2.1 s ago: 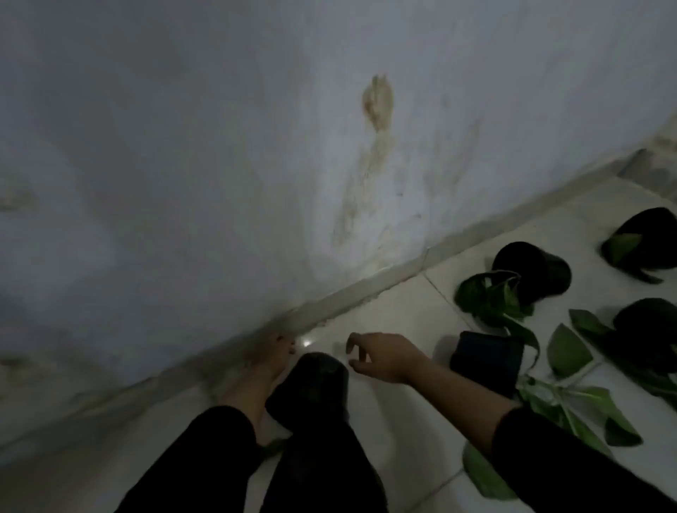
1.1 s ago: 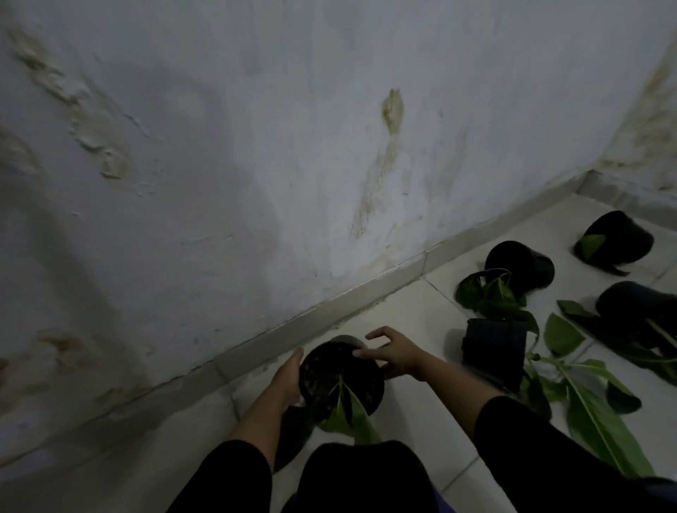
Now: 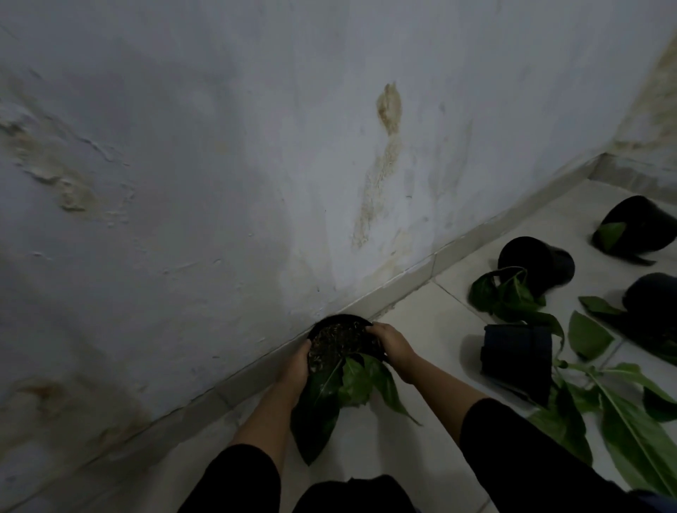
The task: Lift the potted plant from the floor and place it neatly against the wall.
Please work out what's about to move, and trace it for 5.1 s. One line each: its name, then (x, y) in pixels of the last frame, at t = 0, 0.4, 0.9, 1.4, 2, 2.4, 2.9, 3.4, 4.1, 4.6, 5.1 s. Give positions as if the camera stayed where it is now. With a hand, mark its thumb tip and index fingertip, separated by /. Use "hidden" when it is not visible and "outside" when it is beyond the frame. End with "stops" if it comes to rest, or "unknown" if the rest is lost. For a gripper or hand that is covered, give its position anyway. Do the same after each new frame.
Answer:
black potted plant with tall stem and long leaves: (520, 362) (520, 362) (520, 362) (536, 362) (535, 364) (497, 340) (449, 331) (437, 320) (432, 315) (425, 303) (423, 299)
left hand: (312, 339)/(325, 353) (331, 319)/(300, 327) (448, 278)/(427, 282) (556, 338)/(507, 318) (546, 333)/(528, 329) (476, 323)/(466, 327) (423, 339)/(420, 338) (419, 327)/(405, 324) (409, 325)/(405, 328) (407, 317)/(396, 314) (407, 309)/(397, 310)
right hand: (369, 331)/(362, 334) (397, 295)/(402, 300) (547, 273)/(547, 282) (579, 337)/(571, 345) (574, 362)/(552, 416) (534, 361)/(522, 370) (492, 340)/(484, 338) (469, 336)/(460, 350) (473, 314)/(470, 312) (459, 306)/(461, 297) (456, 303)/(456, 292)

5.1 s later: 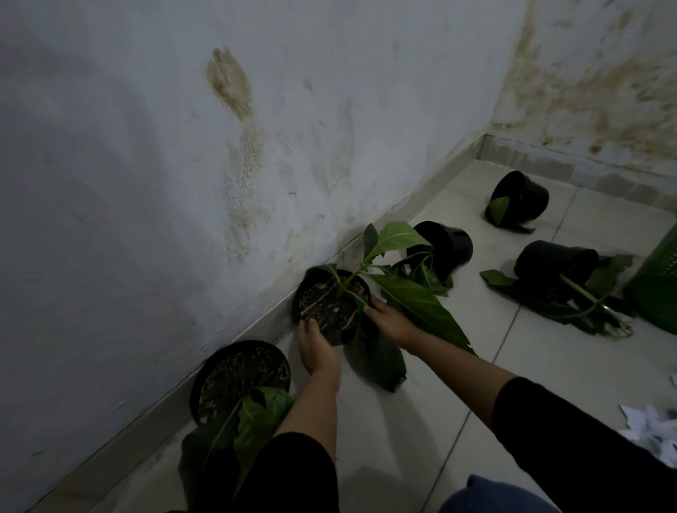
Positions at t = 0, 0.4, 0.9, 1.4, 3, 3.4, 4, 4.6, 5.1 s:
black potted plant with small wilted leaves: (441, 249) (441, 249) (441, 249) (441, 249) (434, 247) (433, 247) (434, 236) (416, 229) (413, 228)
left hand: (312, 321)/(304, 322) (328, 261)/(330, 260) (429, 207)/(445, 212) (468, 206)/(483, 211) (386, 254)/(401, 258) (403, 241)/(412, 259) (420, 237)/(409, 257) (408, 234)/(406, 249) (409, 232)/(411, 246)
right hand: (363, 306)/(363, 292) (377, 285)/(371, 286) (499, 251)/(492, 258) (535, 249)/(524, 258) (446, 236)/(457, 224) (449, 238)/(450, 226) (468, 235)/(462, 236) (445, 227)/(443, 219) (443, 218)/(443, 216)

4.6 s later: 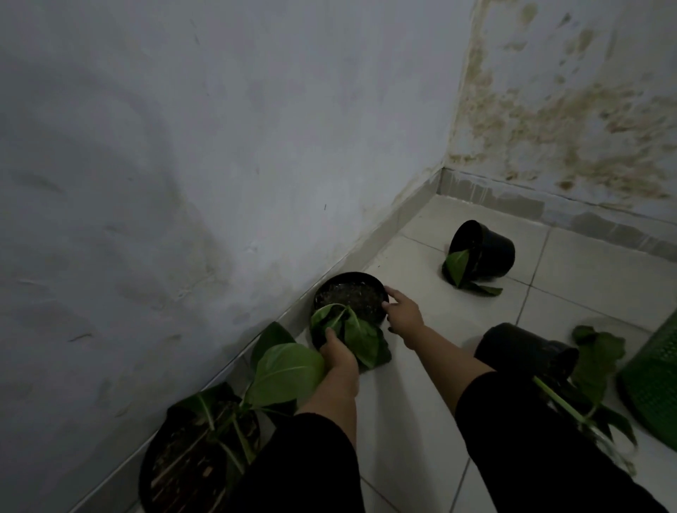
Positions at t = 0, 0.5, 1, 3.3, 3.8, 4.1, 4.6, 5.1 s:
black potted plant with small wilted leaves: (350, 306) (344, 306) (333, 298) stops
black potted plant with thick bent stem: (527, 360) (527, 360) (527, 360) (442, 265) (426, 258) (417, 255) (402, 249) (401, 241)
left hand: (330, 323)/(335, 336) (330, 324)/(340, 335) (403, 336)/(412, 341) (409, 270)/(409, 276) unknown
right hand: (383, 305)/(383, 291) (380, 295)/(382, 288) (440, 287)/(441, 293) (553, 216)/(535, 234) (517, 191)/(508, 232) (483, 213)/(475, 248) (455, 235)/(436, 253) (448, 231)/(432, 243)

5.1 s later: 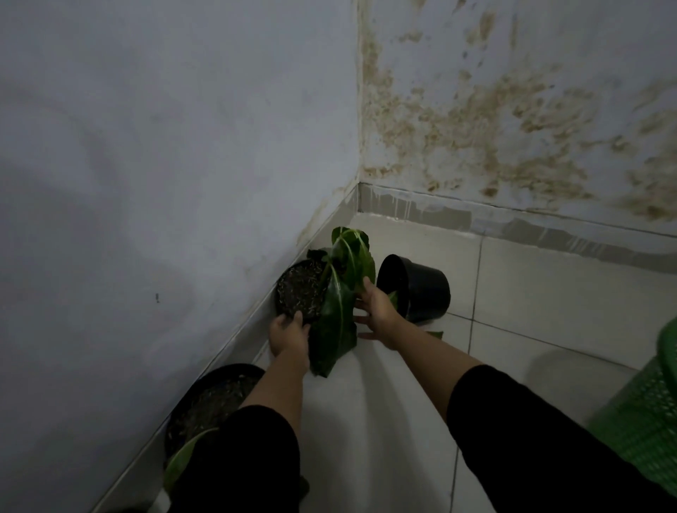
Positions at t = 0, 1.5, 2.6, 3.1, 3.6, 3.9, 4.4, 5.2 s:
black potted plant with two leaves: (414, 290) (414, 290) (411, 291) (413, 292) (430, 284) (420, 278) (413, 270) (371, 236)
left hand: (301, 318)/(292, 317) (388, 223)/(406, 236) (355, 259)/(385, 284) (374, 262)/(393, 288) (426, 273)/(419, 301) (422, 278)/(432, 287) (394, 234)/(388, 242) (377, 226)/(354, 237)
right hand: (365, 279)/(350, 291) (490, 238)/(472, 254) (397, 265)/(425, 269) (425, 261)/(432, 269) (462, 280)/(466, 285) (449, 274)/(457, 273) (447, 262)/(441, 273) (407, 217)/(398, 223)

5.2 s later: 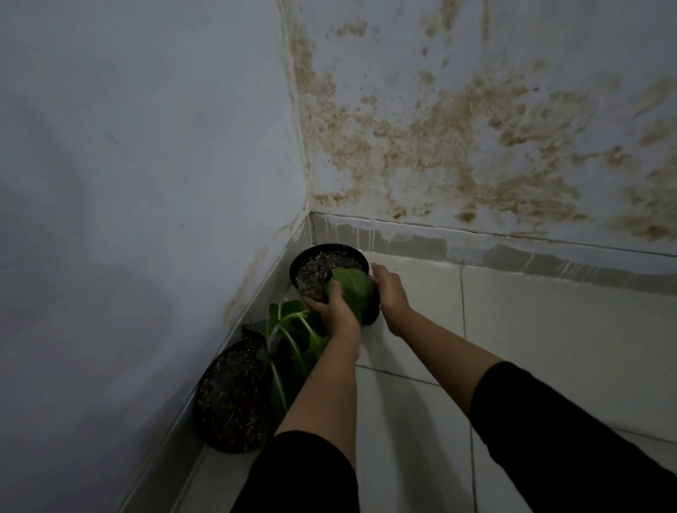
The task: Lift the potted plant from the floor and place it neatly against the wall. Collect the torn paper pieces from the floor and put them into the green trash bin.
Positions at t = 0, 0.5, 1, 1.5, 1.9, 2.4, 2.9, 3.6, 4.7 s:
black potted plant with two leaves: (331, 277) (317, 270) (315, 267) (315, 267) (315, 267) (315, 267) (315, 267) (315, 267) hidden
green mesh trash bin: outside outside outside outside outside outside outside (533, 423) (533, 423)
left hand: (334, 283)/(306, 296) (330, 270)/(314, 278) (359, 285)/(349, 299) (402, 301)/(404, 319) (546, 331)/(552, 351) outside outside outside unknown
right hand: (372, 266)/(361, 276) (363, 256)/(349, 260) (399, 261)/(385, 270) (454, 270)/(439, 280) (584, 268)/(561, 276) outside outside outside unknown

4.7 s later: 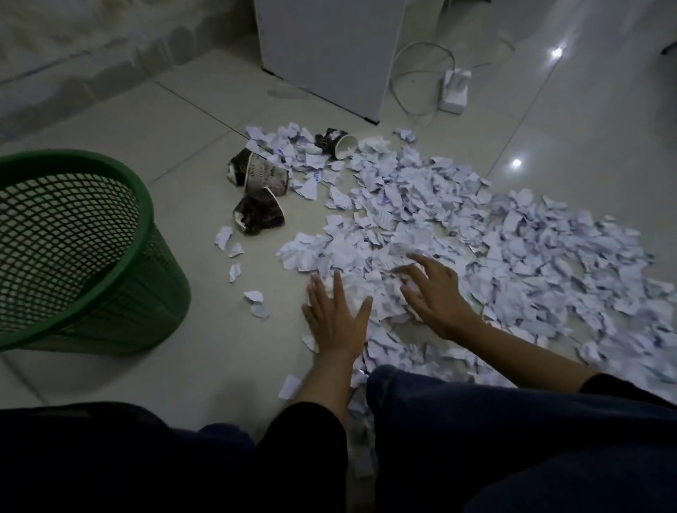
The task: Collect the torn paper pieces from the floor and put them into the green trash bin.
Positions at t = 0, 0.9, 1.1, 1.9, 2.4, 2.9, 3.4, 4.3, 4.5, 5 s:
torn white paper pieces: (407, 270) (415, 270) (435, 287) (457, 310) (461, 310) (470, 313) (479, 315) (456, 301) (453, 300) (441, 314)
left hand: (369, 298)/(336, 272) (343, 387)/(349, 335) (345, 407)/(344, 369) (360, 412)/(368, 368) (382, 466)/(392, 385) unknown
right hand: (403, 286)/(396, 273) (411, 318)/(405, 374) (410, 382)/(415, 425) unknown

